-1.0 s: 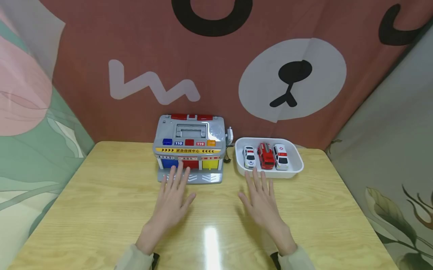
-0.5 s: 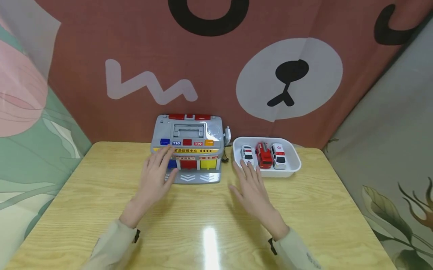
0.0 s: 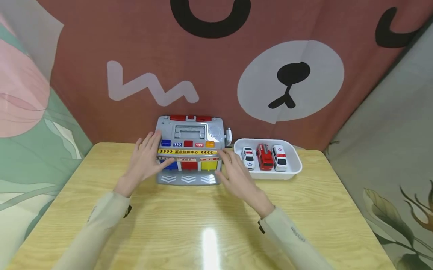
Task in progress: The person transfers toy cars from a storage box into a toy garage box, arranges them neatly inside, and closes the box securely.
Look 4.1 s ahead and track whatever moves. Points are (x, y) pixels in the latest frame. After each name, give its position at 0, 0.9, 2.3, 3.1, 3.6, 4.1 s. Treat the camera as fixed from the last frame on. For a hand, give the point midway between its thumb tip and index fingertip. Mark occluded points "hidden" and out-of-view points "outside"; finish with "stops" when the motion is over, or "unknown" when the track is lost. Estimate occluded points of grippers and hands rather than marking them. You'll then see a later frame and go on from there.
right hand: (218, 160) (202, 145) unknown

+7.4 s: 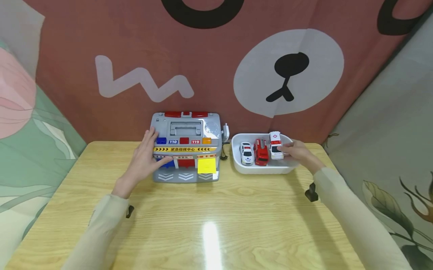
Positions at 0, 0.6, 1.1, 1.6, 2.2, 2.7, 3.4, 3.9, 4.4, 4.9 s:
white toy ambulance: (276, 146) (266, 150) (249, 166) (231, 179) (211, 186) (207, 181) (205, 180) (206, 181) (204, 178) hidden
right hand: (282, 147) (273, 153) (256, 171) (239, 183) (219, 185) (215, 177) (212, 177) (214, 178) (214, 177) (215, 174)

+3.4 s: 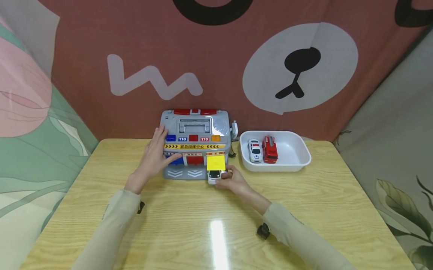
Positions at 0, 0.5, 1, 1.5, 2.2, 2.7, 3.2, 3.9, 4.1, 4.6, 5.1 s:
right hand: (221, 174) (223, 176) (222, 174) (223, 171) (224, 161) (230, 156) (228, 156) (226, 157) (226, 156) (232, 156) (213, 142)

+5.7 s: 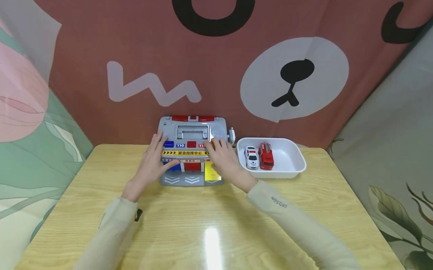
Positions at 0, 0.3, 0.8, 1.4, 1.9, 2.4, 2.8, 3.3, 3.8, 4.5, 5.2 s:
right hand: (209, 153) (210, 149) (213, 147) (210, 149) (205, 149) (199, 148) (186, 149) stops

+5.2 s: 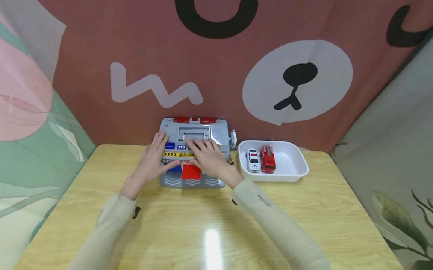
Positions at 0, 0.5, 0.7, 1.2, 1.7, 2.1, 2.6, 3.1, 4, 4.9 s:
red toy fire truck: (268, 159) (268, 159) (268, 159) (268, 159) (268, 159) (268, 159) (267, 159) (267, 159) (274, 152) (262, 152)
right hand: (189, 150) (197, 153) (202, 155) (233, 155) (272, 150) (276, 160) (273, 163) (273, 163) (276, 154) (265, 155)

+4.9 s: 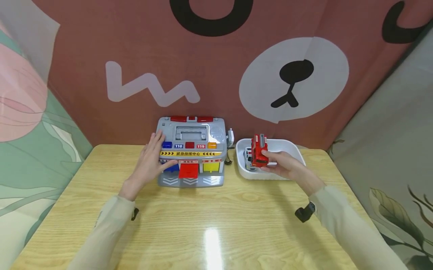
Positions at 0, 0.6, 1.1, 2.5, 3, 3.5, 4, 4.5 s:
red toy fire truck: (259, 151) (246, 170) (231, 186) (189, 188) (188, 185) (188, 184) stops
right hand: (263, 154) (249, 175) (234, 189) (190, 186) (196, 185) (197, 187) (193, 189) (201, 175)

